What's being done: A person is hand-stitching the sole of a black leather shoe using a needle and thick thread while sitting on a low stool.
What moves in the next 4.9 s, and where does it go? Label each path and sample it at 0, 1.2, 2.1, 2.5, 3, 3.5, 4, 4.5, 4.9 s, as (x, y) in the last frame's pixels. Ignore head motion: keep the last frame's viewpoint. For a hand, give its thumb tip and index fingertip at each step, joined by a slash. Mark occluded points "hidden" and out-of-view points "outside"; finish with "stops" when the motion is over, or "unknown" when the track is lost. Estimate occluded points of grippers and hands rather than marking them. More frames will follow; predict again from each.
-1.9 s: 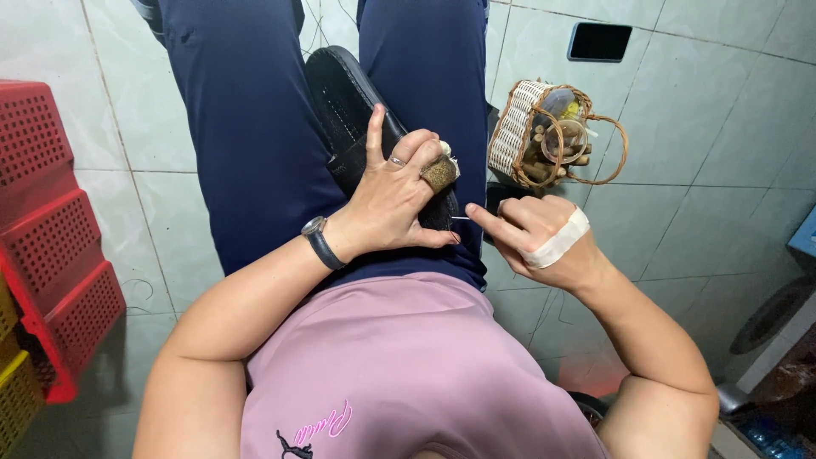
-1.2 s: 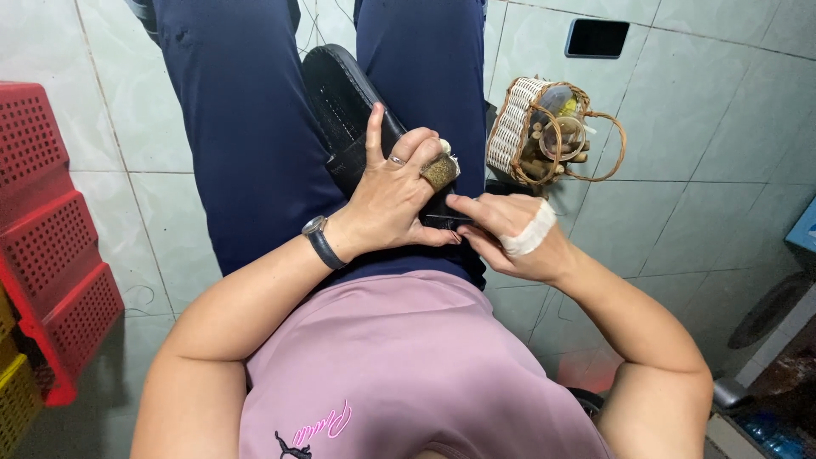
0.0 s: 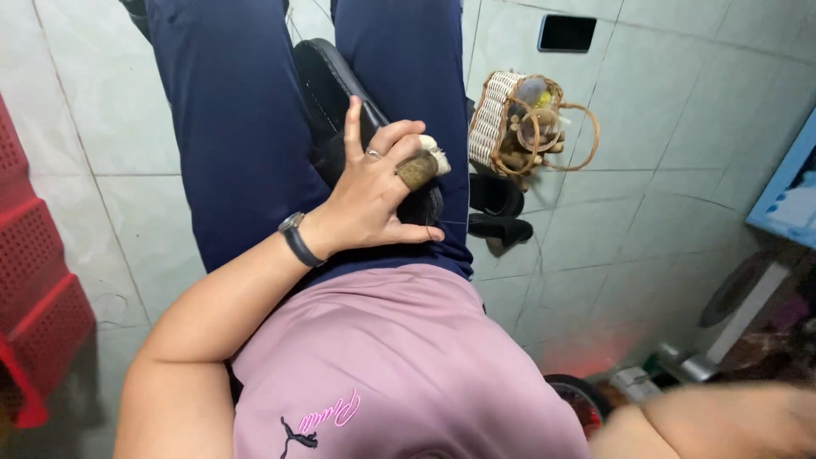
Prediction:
black leather slide sandal: (357, 134) (359, 163) (354, 181) (354, 181) (352, 172) (340, 158) (339, 159) (338, 158) (343, 163)
wooden-handled stitching awl: hidden (479, 233) (519, 265) (543, 209) (459, 245) (453, 227) (456, 220) (449, 219) (435, 225)
thick black thread: (453, 219) (430, 202) (356, 206) (315, 213) (267, 222) stops
left hand: (453, 236)/(440, 170) (397, 237)/(374, 222) (230, 194)/(162, 118) unknown
right hand: (700, 275)/(718, 263) (446, 235)/(432, 232) (470, 259)/(457, 241) (522, 211)/(550, 170) (449, 252)/(421, 229) (456, 232)/(421, 218) (468, 232)/(425, 214) (447, 228)/(414, 215) (442, 230)/(415, 214)

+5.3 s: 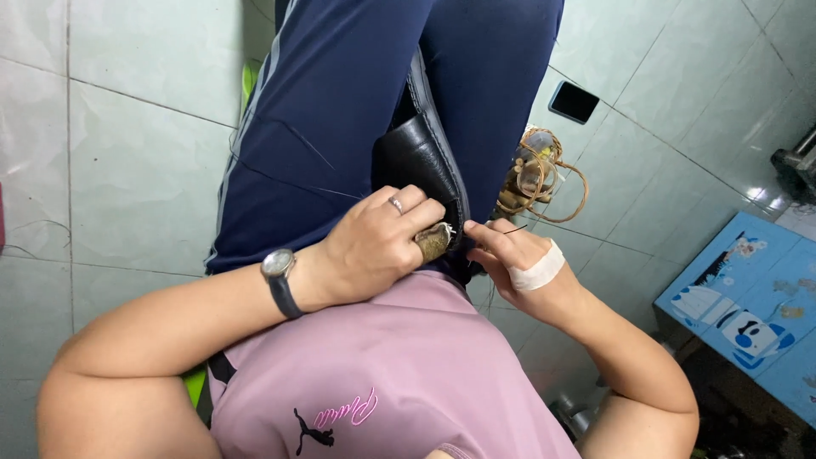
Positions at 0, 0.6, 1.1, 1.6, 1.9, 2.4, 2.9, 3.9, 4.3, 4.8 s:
black leather slide sandal: (421, 158) (421, 158) (439, 155) (441, 153) (436, 153) (445, 156) (427, 169) (408, 154) (404, 149) (381, 165)
wooden-handled stitching awl: (482, 242) (487, 240) (523, 246) (519, 244) (525, 250) (492, 244) (457, 237) (394, 241) (395, 239) (400, 246)
thick black thread: (300, 186) (293, 223) (312, 167) (311, 201) (303, 199) (446, 279) (372, 236) (289, 151) stops
left hand: (451, 253)/(414, 246) (442, 243)/(440, 228) (485, 240)/(493, 216) (490, 264)/(480, 218) (483, 258)/(462, 226) (465, 276)/(458, 272) (209, 178)/(208, 102) (382, 261)/(374, 187) (379, 264)/(373, 185) (381, 282)/(380, 204)
right hand: (477, 250)/(467, 225) (478, 248)/(463, 228) (532, 258)/(499, 229) (507, 254)/(503, 216) (546, 228)/(526, 208) (653, 253)/(658, 222) (442, 239)/(433, 204) (394, 255)/(367, 232) (395, 253)/(367, 231) (396, 253)/(384, 228)

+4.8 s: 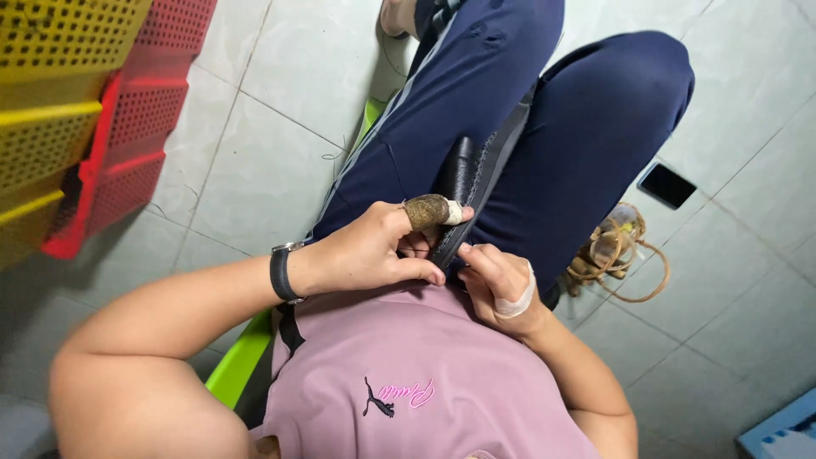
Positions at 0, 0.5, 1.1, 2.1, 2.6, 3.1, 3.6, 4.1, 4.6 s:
black leather slide sandal: (478, 179) (456, 178) (468, 194) (473, 189) (477, 192) (477, 192) (482, 190) stops
wooden-handled stitching awl: (469, 265) (456, 259) (477, 271) (469, 268) (476, 268) (490, 266) (498, 271) (524, 277) (497, 277)
thick black thread: (395, 166) (395, 166) (435, 259) (412, 254) (440, 256) (431, 266) (448, 264) (463, 263) (475, 266)
left hand: (450, 284)/(464, 217) (447, 284)/(436, 248) (411, 260)/(406, 254) (375, 273)/(366, 268) (439, 264)/(442, 254) (431, 271)/(444, 242) (474, 301)/(480, 243) (473, 280)/(472, 247) (474, 280)/(496, 223)
right hand: (463, 272)/(460, 244) (453, 263)/(451, 239) (457, 272)/(472, 255) (462, 266)/(474, 259) (460, 270)/(465, 256) (482, 280)/(465, 259) (488, 285)/(469, 262) (516, 290)/(492, 263) (488, 285)/(504, 244)

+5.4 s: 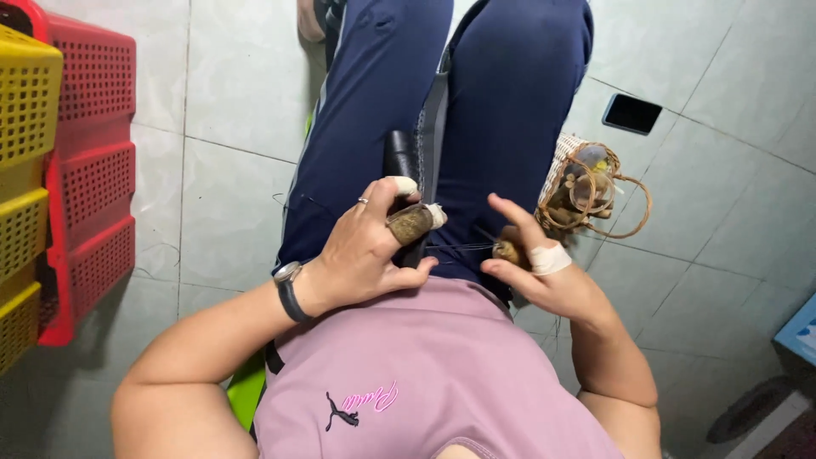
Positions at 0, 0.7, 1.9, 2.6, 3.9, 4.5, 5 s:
black leather slide sandal: (416, 163) (422, 165) (442, 166) (442, 141) (542, 116) (545, 123) (517, 120)
wooden-handled stitching awl: (506, 250) (514, 279) (724, 274) (524, 240) (630, 101) (605, 108) (586, 113)
thick black thread: (462, 246) (445, 254) (476, 259) (493, 238) (597, 290) stops
left hand: (435, 260)/(434, 219) (439, 258)/(446, 216) (454, 279)/(472, 206) (479, 267)/(488, 215) (554, 8)/outside (559, 11)/outside (570, 3)/outside
right hand: (492, 268)/(498, 201) (498, 291)/(489, 238) (734, 265)/(738, 256) (501, 226)/(500, 216) (622, 95)/(600, 81) (607, 100)/(591, 69) (567, 109)/(559, 91)

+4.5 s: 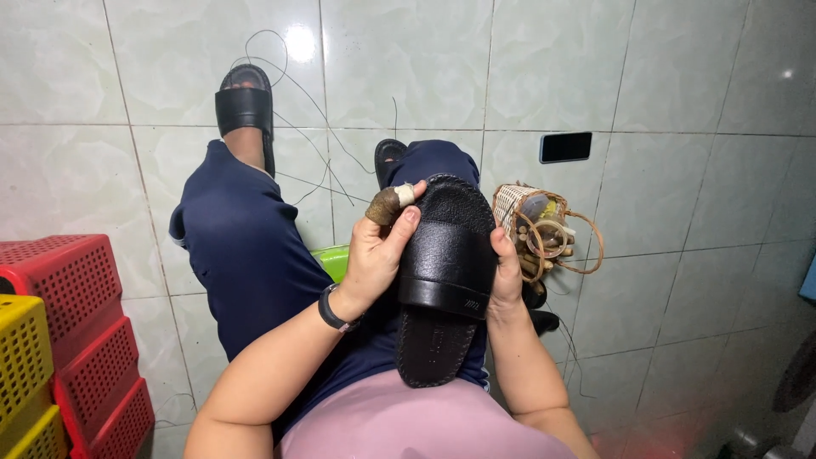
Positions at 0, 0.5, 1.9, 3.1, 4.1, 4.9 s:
black leather slide sandal: (444, 274) (418, 280) (469, 280) (398, 182) (421, 184) (424, 186)
wooden-handled stitching awl: (490, 246) (480, 247) (543, 261) (479, 269) (520, 259) (511, 278)
left hand: (413, 210)/(420, 187) (419, 203)/(418, 185) (450, 277)/(471, 217) (354, 177)/(359, 158) (399, 196)/(382, 178) (380, 210)/(390, 187)
right hand: (494, 232)/(474, 206) (461, 251)/(453, 231) (567, 248)/(540, 228) (479, 245)/(455, 231) (494, 247)/(493, 226) (520, 275)/(501, 231)

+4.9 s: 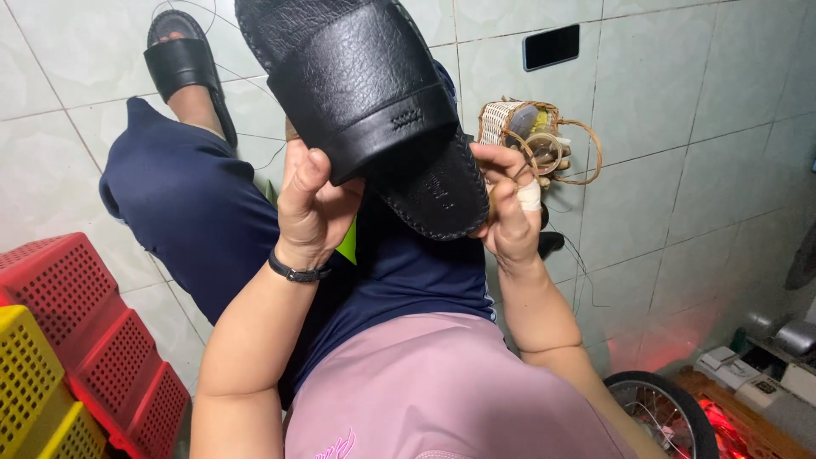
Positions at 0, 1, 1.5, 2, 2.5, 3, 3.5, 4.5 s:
black leather slide sandal: (370, 102) (570, 245) (585, 281) (585, 281) (585, 281) (585, 281) (585, 281) hidden
wooden-handled stitching awl: (495, 198) (550, 282) (529, 205) (408, 288) (396, 260) (390, 256) (393, 258) (386, 281)
left hand: (317, 138)/(326, 110) (437, 325)/(433, 271) unknown
right hand: (503, 192)/(478, 147) (575, 265)/(567, 272) (513, 197)/(518, 186) (379, 294)/(370, 284) (370, 267)/(361, 258) (364, 264)/(355, 253) (370, 269)/(359, 257) (366, 280)/(359, 266)

